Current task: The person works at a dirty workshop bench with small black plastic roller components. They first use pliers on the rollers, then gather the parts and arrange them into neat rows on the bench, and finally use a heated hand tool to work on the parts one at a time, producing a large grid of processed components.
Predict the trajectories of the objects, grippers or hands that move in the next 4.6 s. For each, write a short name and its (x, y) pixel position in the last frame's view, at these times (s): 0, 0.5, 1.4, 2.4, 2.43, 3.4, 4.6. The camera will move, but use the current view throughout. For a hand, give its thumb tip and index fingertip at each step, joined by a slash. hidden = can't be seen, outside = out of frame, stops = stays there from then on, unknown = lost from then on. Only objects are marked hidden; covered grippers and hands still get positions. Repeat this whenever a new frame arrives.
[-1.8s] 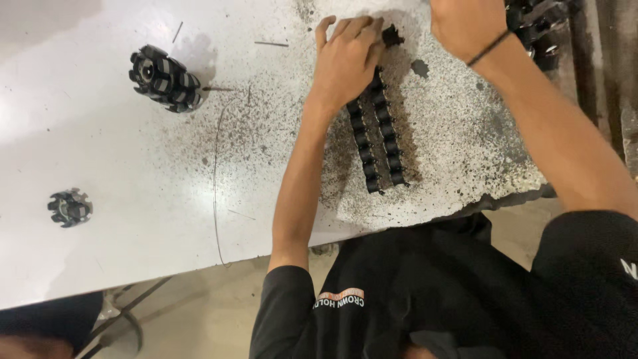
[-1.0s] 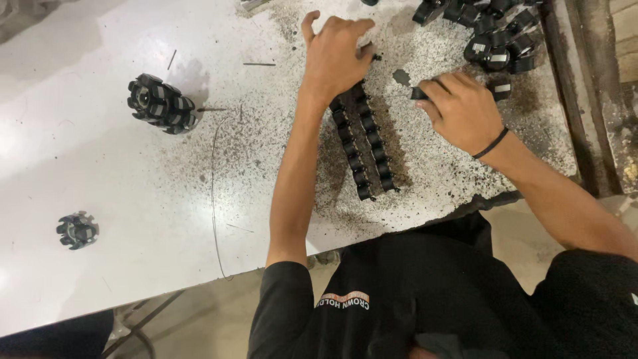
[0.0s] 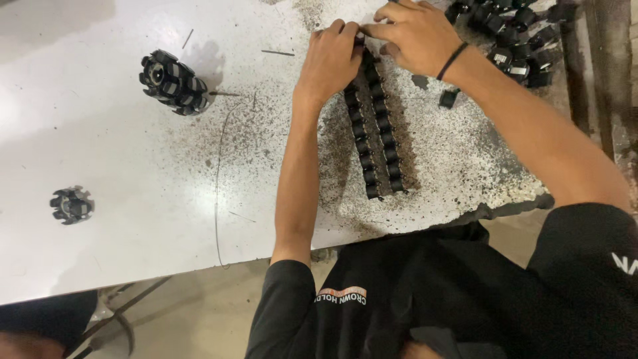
black plastic roller: (358, 38) (348, 24) (364, 45) hidden hidden hidden (392, 52)
black plastic roller: (449, 99) (449, 99) (431, 104) (394, 59) (394, 59) hidden hidden
black plastic roller: hidden hidden hidden (438, 34) (434, 46) (394, 72) hidden
left hand: (359, 48)/(360, 33) (350, 35)/(354, 22) (361, 50)/(366, 36) (395, 71)/(407, 39) (396, 70)/(407, 41) (394, 88)/(407, 49) (397, 102)/(399, 71)
right hand: (394, 46)/(379, 37) (416, 20)/(404, 15) (429, 119)/(418, 102) (451, 40)/(436, 30) (444, 52)/(432, 38) unknown

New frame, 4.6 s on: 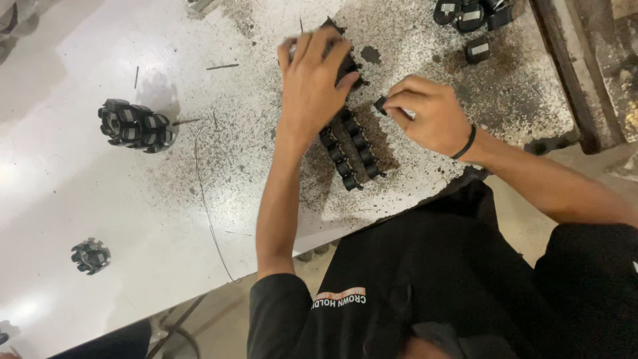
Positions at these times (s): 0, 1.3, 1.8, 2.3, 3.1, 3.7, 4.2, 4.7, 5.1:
black plastic roller: (353, 80) hidden (361, 94) (361, 94) (361, 94) (361, 94) hidden hidden hidden
black plastic roller: (383, 105) (369, 109) (370, 109) (371, 110) (371, 110) (371, 110) (371, 110) hidden hidden
black plastic roller: hidden hidden (393, 133) (379, 126) stops
black plastic roller: (477, 50) (477, 50) (477, 50) (463, 63) (384, 141) stops
black plastic roller: hidden hidden hidden hidden hidden hidden (381, 26) outside (358, 12)
left hand: (357, 78)/(348, 46) (360, 97)/(358, 95) (369, 115)/(367, 111) (376, 129)/(372, 125) (382, 140)/(381, 137) (386, 147)/(386, 143) (322, 17)/(325, 2) (328, 25)/(331, 4) (350, 5)/outside
right hand: (390, 104)/(388, 102) (419, 64)/(430, 57) (403, 140)/(397, 127) (451, 81)/(466, 54) (453, 52)/(456, 47) (450, 92)/(460, 93) (381, 37)/(388, 23) outside (375, 35)/(380, 28)

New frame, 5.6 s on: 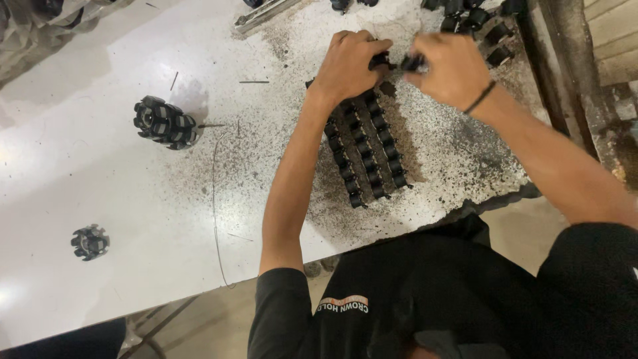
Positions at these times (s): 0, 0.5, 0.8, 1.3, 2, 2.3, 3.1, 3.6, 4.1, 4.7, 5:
black plastic roller: (412, 63) (383, 68) (384, 73) hidden hidden hidden hidden (389, 82) stops
black plastic roller: hidden hidden (422, 60) (393, 97) hidden hidden hidden (394, 98) stops
black plastic roller: hidden hidden hidden hidden (430, 109) (399, 111) stops
black plastic roller: hidden hidden hidden hidden hidden hidden hidden hidden (449, 83) (415, 163) (408, 157)
left hand: (384, 69)/(389, 44) (386, 79)/(392, 46) (390, 87)/(394, 50) (388, 89)/(392, 51) (394, 103)/(391, 46) (391, 101)/(392, 46) (395, 122)/(397, 48) (400, 137)/(399, 135) (404, 151)/(405, 144) (407, 149)/(407, 145) (402, 148)/(407, 143)
right hand: (409, 74)/(419, 58) (433, 14)/(421, 5) (443, 70)/(423, 57) (431, 63)/(441, 52) (428, 125)/(429, 108) (418, 101)/(424, 100) (426, 61)/(437, 55) (416, 168)/(429, 157) (448, 90)/(459, 86) (424, 174)/(427, 169) (447, 114)/(460, 107)

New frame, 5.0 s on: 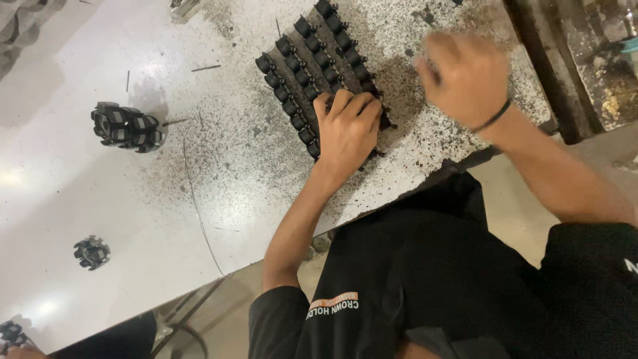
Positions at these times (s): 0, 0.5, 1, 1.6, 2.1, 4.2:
black plastic roller: hidden (415, 87) (394, 134) stops
black plastic roller: hidden hidden hidden (382, 4) outside hidden
left hand: (373, 112)/(377, 105) (384, 130)/(385, 121) (384, 128)/(386, 122) (325, 5)/outside outside (371, 33)/outside
right hand: (415, 66)/(427, 55) (430, 98)/(423, 82) (436, 54)/(442, 53) (393, 5)/outside unknown

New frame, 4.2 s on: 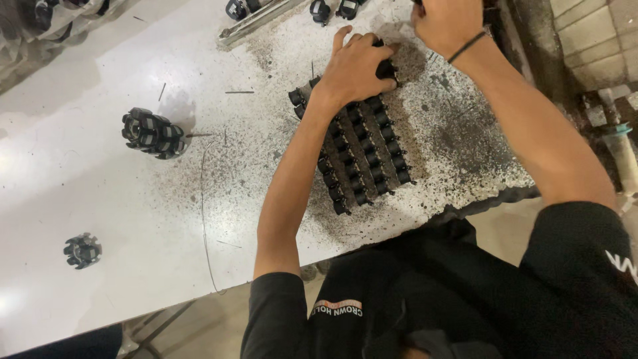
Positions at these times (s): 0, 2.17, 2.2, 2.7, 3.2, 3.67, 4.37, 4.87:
black plastic roller: hidden (439, 24) (437, 31) (402, 127) hidden hidden hidden hidden
black plastic roller: hidden hidden hidden hidden (437, 140) (413, 142) hidden hidden
black plastic roller: hidden hidden hidden hidden hidden hidden (438, 155) (422, 152)
left hand: (390, 86)/(396, 48) (397, 104)/(402, 39) (397, 108)/(403, 41) (398, 118)/(404, 45) (399, 135)/(404, 128) (403, 134)/(406, 128) (410, 151)/(415, 142) (417, 153)/(419, 144)

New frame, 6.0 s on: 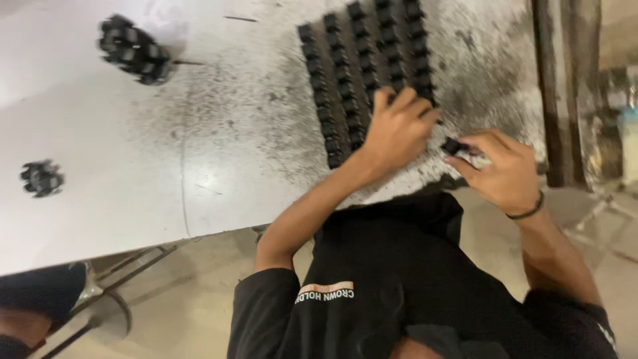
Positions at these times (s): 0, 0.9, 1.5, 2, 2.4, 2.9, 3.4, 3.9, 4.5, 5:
thin solder wire: (183, 170) (183, 170) (254, 224) (279, 243) (248, 211) (364, 214) (487, 229) (511, 245) hidden hidden
soldering iron with blue and cream handle: hidden hidden hidden hidden hidden outside outside outside outside (503, 161)
black plastic roller: (452, 147) (431, 132) stops
left hand: (425, 131)/(432, 120) (245, 158)/(223, 145) (245, 239)/(249, 231) (266, 246)/(271, 244) (215, 227)/(220, 228) (275, 251)/(275, 226) (468, 236)/(475, 240) (498, 244)/(511, 244) (490, 250)/(500, 248) (513, 187)/(524, 182)
right hand: (448, 161)/(465, 141) (461, 131)/(463, 128) (280, 221)/(261, 218) (294, 257)/(286, 248) (468, 153)/(484, 151) (536, 263)/(548, 257) (601, 144)/(622, 141) outside outside (487, 205)/(506, 197)

